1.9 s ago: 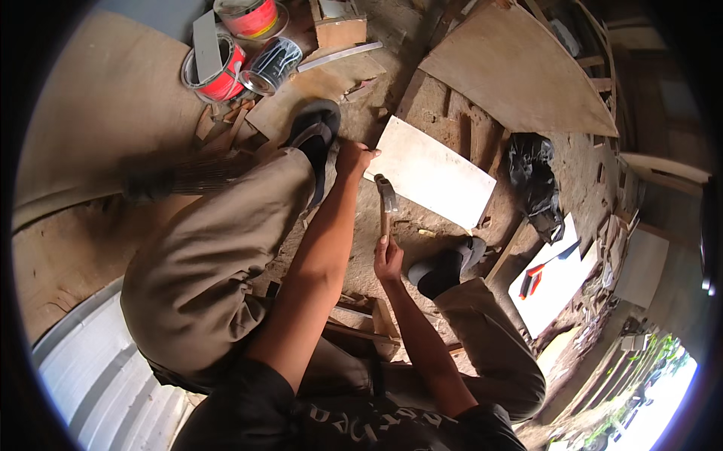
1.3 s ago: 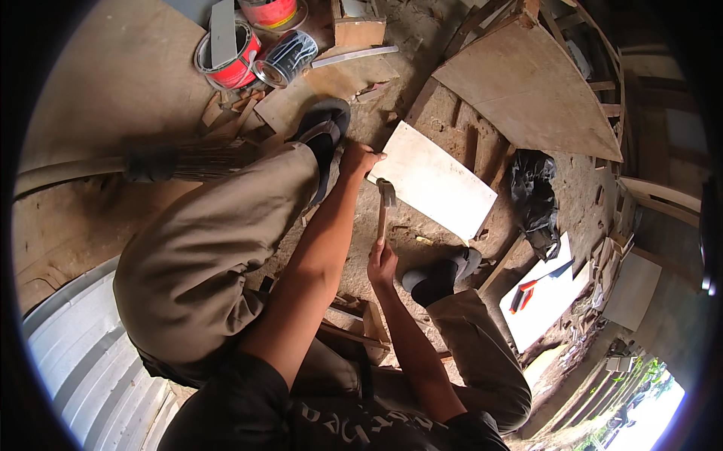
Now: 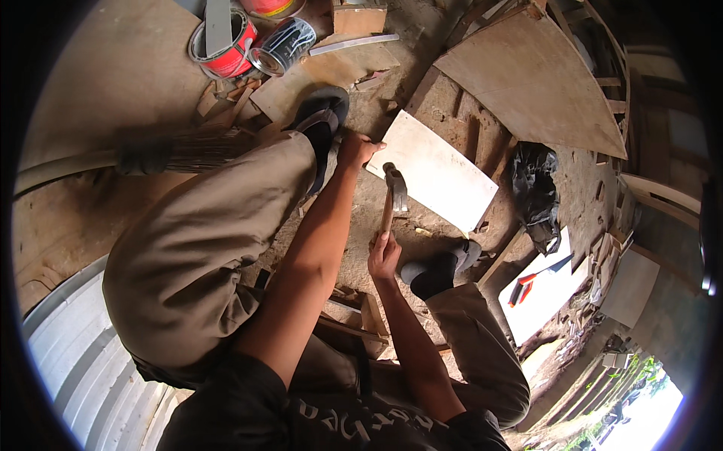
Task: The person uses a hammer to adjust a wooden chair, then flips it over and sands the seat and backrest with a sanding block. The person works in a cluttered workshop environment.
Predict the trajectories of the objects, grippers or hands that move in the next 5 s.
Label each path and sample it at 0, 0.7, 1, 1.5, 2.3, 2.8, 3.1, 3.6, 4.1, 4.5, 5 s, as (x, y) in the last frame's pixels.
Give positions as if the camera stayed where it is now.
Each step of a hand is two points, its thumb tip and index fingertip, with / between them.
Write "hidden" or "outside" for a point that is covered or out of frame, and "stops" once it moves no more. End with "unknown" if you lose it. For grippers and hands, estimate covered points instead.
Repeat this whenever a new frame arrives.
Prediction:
claw hammer with wooden handle: (390, 205) (409, 200) (385, 201) (395, 214) (396, 213) (382, 206) (383, 206) (392, 209) (378, 199) (383, 207) (389, 202)

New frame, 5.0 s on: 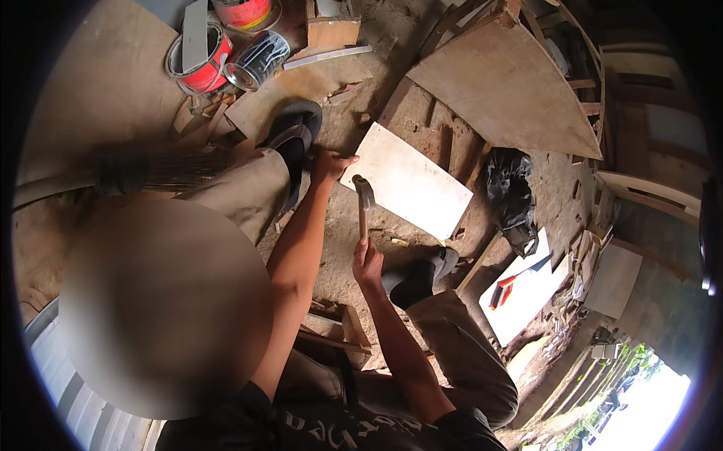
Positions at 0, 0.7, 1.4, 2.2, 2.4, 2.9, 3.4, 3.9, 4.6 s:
claw hammer with wooden handle: (363, 212) (358, 207) (453, 205) (463, 218) (465, 221) (471, 229) stops
wooden chair with plywood seat and backrest: (479, 112) (475, 108) (461, 100) (481, 106) (495, 92) (602, 110) (644, 108) (649, 128) (630, 132)
left hand: (359, 159)/(342, 159) (353, 159)/(338, 160) (349, 153)/(327, 155) (360, 158)/(354, 159) (368, 144)/(363, 145) outside/(530, 6) unknown
right hand: (362, 238)/(360, 248) (363, 235)/(363, 243) (442, 225)/(441, 238) (450, 214)/(437, 208) (463, 196)/(461, 192) (630, 176)/(621, 160) (669, 174)/(658, 185) (613, 183)/(624, 172) (592, 181)/(586, 196)

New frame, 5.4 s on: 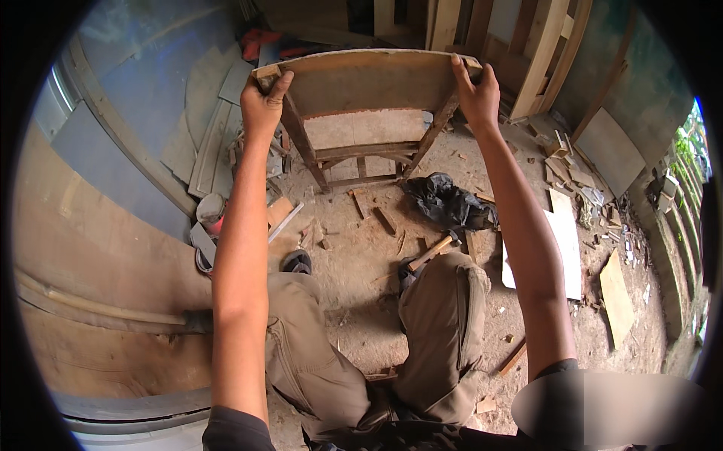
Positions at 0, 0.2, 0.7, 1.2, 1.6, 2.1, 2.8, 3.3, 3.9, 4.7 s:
wooden chair with plywood seat and backrest: (367, 130) (365, 112) (358, 94) (354, 88) (354, 83) (360, 83) (363, 82) (358, 82) (353, 86) (358, 96)
left hand: (293, 74)/(279, 71) (295, 43)/(283, 48) (299, 17)/(280, 26) (295, 10)/(287, 15) (286, 27)/(285, 44) (289, 30)/(292, 43) (321, 2)/(303, 17) outside/(298, 16) outside/(300, 13) (312, 88)/(314, 100)
right hand: (451, 62)/(469, 74) (436, 36)/(454, 46) (415, 11)/(434, 24) (415, 5)/(428, 14) (407, 9)/(417, 25) (413, 16)/(420, 33) (383, 2)/(401, 13) outside/(402, 7) outside/(401, 6) (409, 80)/(410, 91)

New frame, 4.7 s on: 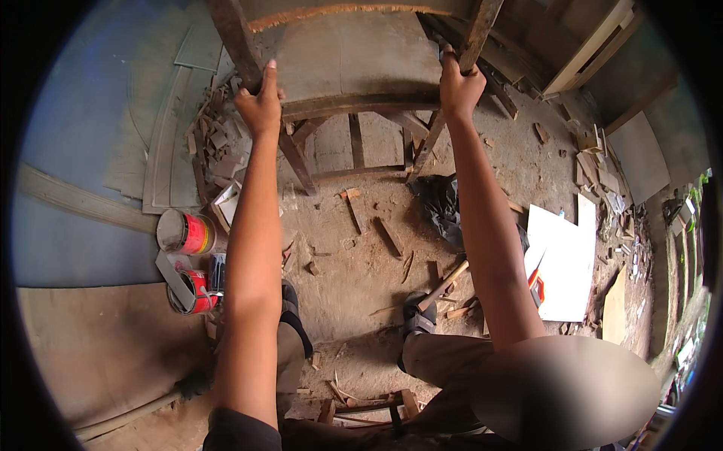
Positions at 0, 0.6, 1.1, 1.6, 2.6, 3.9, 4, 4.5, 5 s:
wooden chair with plywood seat and backrest: (356, 73) (369, 81) (362, 93) (358, 89) (351, 94) (351, 179) (352, 183) (347, 166) (344, 165)
left hand: (274, 63)/(280, 80) (263, 61)/(269, 76) (263, 59)/(267, 74) (263, 50)/(263, 73) (269, 50)/(270, 71) (255, 67)/(257, 85) (259, 71)/(261, 89) (257, 69)/(258, 87) (259, 64)/(261, 83)
right hand: (448, 52)/(447, 68) (443, 48)/(446, 55) (445, 44)/(448, 54) (447, 42)/(447, 49) (446, 43)/(445, 50) (465, 76)/(462, 85) (467, 81)/(463, 91) (463, 81)/(461, 87) (465, 77)/(464, 81)

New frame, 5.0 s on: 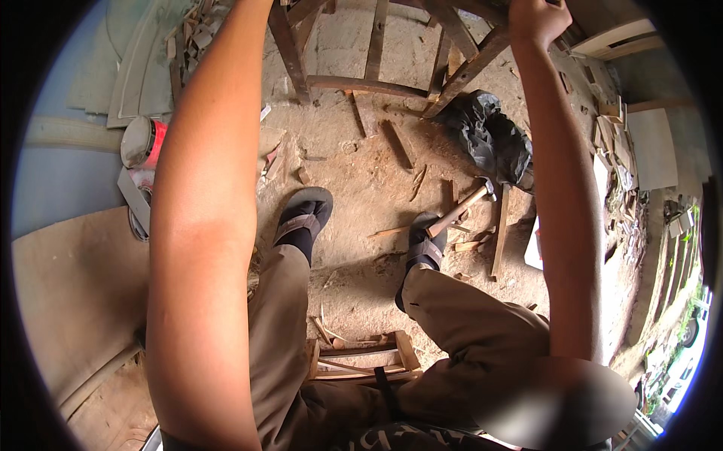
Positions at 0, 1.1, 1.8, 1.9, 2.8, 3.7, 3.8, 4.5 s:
claw hammer with wooden handle: (462, 207) (462, 207) (467, 195) (466, 195) (626, 252) (583, 103) (574, 97) (597, 195)
wooden chair with plywood seat and backrest: (380, 17) outside outside outside outside outside stops
left hand: outside outside (370, 128)/(357, 119) (384, 162)/(368, 145) (330, 150)/(296, 103) outside outside outside
right hand: outside (604, 66)/(573, 44) (434, 181)/(458, 192) (436, 186)/(454, 195) (587, 198)/(576, 209) (568, 133)/(551, 131) (569, 136)/(551, 134) (556, 182)/(548, 191)

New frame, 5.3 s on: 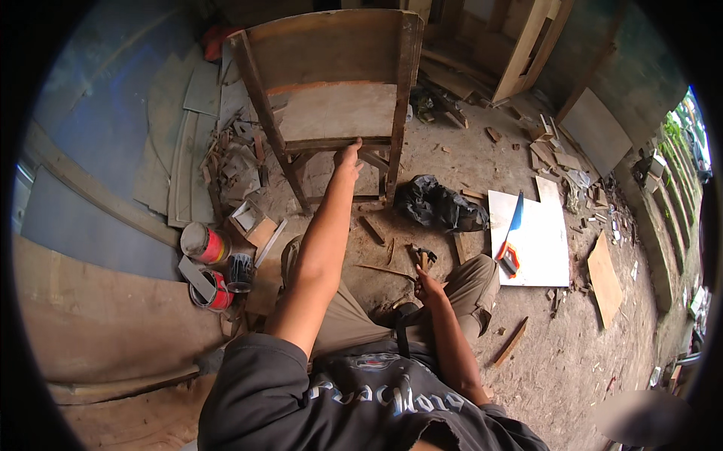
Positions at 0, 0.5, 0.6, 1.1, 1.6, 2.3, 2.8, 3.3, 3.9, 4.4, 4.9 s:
claw hammer with wooden handle: (424, 264) (420, 266) (422, 271) (427, 269) (415, 260) (404, 217) (371, 215) (370, 207) (356, 208) (409, 253) (416, 257)
left hand: (362, 138)/(349, 146) (354, 136)/(344, 144) (361, 140)/(349, 147) (358, 136)/(346, 145) (371, 161)/(363, 121) (377, 164)/(366, 122) (376, 163)/(365, 122) (376, 164)/(365, 123) (376, 164)/(364, 123) (368, 146)/(357, 123) (254, 73)/(263, 92)
right hand: (417, 266)/(420, 277) (409, 269)/(413, 280) (412, 273)/(416, 284) (411, 272)/(415, 282) (409, 267)/(408, 277) (403, 231)/(398, 240) (378, 239)/(385, 243) (374, 229)/(380, 235) (360, 226)/(367, 233) (413, 261)/(425, 253) (397, 72)/(406, 81)

